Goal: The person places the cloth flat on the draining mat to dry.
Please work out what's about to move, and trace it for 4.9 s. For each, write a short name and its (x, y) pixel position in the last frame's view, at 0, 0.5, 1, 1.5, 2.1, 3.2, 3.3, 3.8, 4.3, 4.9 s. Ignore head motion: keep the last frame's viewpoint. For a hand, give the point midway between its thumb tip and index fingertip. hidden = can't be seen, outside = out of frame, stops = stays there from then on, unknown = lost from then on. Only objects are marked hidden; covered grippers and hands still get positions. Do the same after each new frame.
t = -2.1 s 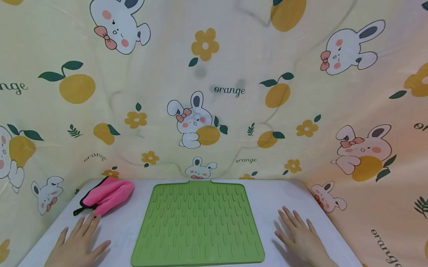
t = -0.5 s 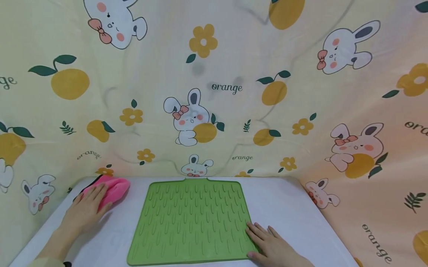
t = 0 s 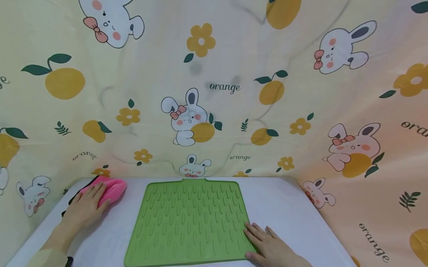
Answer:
pink cloth with black trim: (101, 191) (103, 191) (104, 191) (106, 191) (108, 190) (154, 190) (160, 192) (186, 206) (190, 212) (192, 213)
left hand: (113, 192) (114, 191) (116, 190) (115, 187) (107, 183) (151, 182) (158, 184) (187, 196) (193, 204) (193, 204)

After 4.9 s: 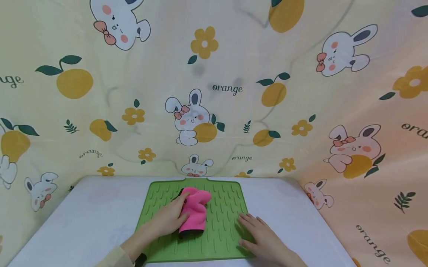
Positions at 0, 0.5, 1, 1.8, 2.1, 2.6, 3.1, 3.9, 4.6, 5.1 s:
left hand: (194, 202) (190, 209) (193, 232) (192, 232) (189, 229) (186, 222) (182, 220) (181, 211) (182, 207) (180, 211)
right hand: (242, 229) (215, 222) (205, 229) (206, 229) (205, 224) (207, 215) (203, 221) (208, 228) (222, 204) (214, 216)

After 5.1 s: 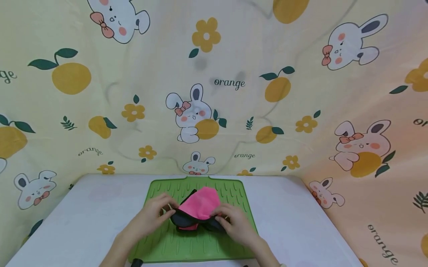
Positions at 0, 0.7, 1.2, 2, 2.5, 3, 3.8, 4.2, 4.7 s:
pink cloth with black trim: (200, 208) (202, 213) (204, 215) (204, 214) (204, 204) (205, 208) (205, 214) stops
left hand: (181, 210) (183, 213) (185, 223) (186, 211) (179, 199) (179, 208) (176, 214) (179, 222) (177, 226)
right hand: (217, 216) (221, 224) (230, 230) (233, 233) (243, 206) (243, 217) (245, 216) (238, 217) (236, 220)

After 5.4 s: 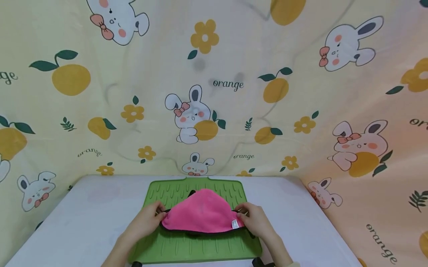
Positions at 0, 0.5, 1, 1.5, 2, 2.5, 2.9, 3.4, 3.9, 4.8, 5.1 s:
pink cloth with black trim: (203, 212) (201, 207) (200, 203) (201, 202) (200, 213) (200, 214) (200, 214) (200, 214) (199, 222) stops
left hand: (171, 213) (168, 201) (164, 192) (165, 196) (166, 219) (166, 211) (165, 213) (166, 218) (165, 227) (163, 221) (164, 221)
right hand: (240, 212) (242, 206) (243, 202) (246, 198) (242, 218) (243, 209) (243, 211) (243, 212) (242, 222) (242, 214) (241, 214)

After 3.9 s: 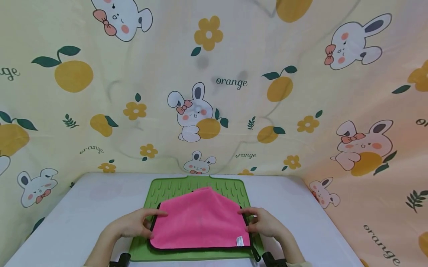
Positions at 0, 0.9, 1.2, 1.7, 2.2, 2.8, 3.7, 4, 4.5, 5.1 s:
left hand: (166, 225) (165, 219) (165, 219) (168, 207) (169, 206) (166, 196) (166, 214) (165, 225) (163, 231) (165, 201)
right hand: (244, 221) (244, 213) (243, 213) (241, 209) (239, 210) (244, 200) (243, 216) (244, 223) (245, 225) (242, 203)

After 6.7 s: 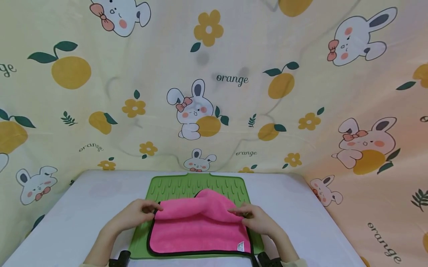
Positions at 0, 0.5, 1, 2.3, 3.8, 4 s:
left hand: (163, 213) (165, 215) (167, 202) (169, 198) (171, 195) (170, 191)
right hand: (239, 216) (238, 221) (239, 203) (240, 198) (239, 194) (238, 192)

